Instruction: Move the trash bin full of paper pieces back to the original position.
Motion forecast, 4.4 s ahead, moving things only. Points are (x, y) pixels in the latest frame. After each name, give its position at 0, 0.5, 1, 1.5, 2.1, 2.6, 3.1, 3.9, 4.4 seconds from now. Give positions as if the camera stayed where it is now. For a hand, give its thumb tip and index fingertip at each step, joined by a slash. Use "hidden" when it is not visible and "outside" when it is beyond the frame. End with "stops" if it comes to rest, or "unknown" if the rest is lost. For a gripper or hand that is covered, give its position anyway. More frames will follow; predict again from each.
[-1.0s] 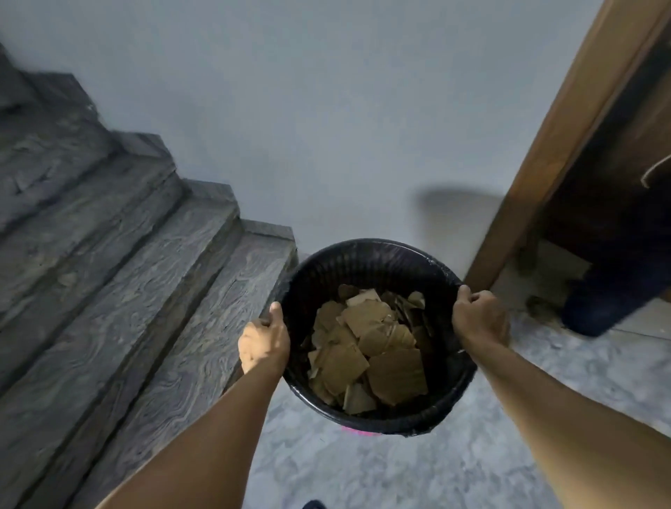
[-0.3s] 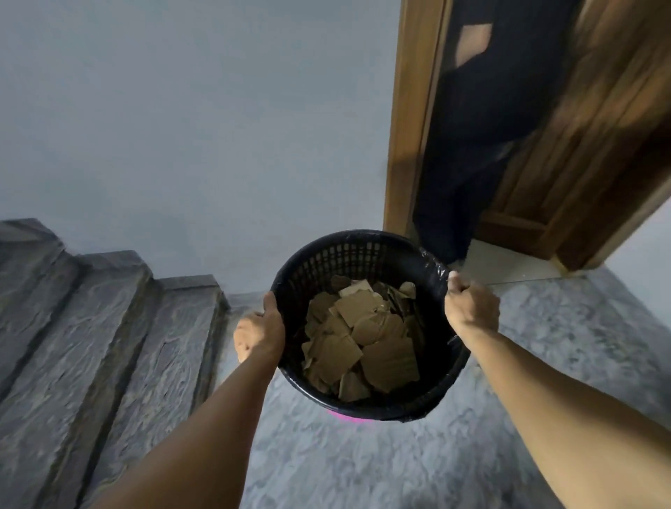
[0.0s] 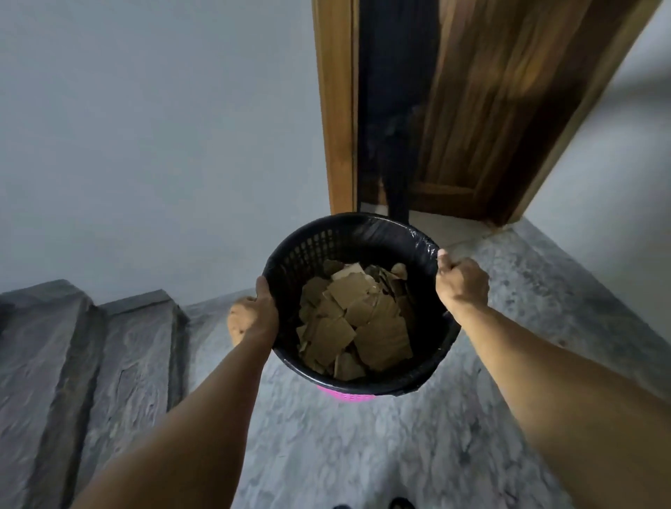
black-lined trash bin with cardboard scraps: (361, 304) (468, 363) outside hidden hidden hidden hidden hidden hidden
left hand: (260, 276)/(267, 309) (374, 285)/(363, 312) (616, 413)/(571, 446) outside unknown
right hand: (444, 247)/(447, 275) (603, 346)/(600, 388) outside unknown

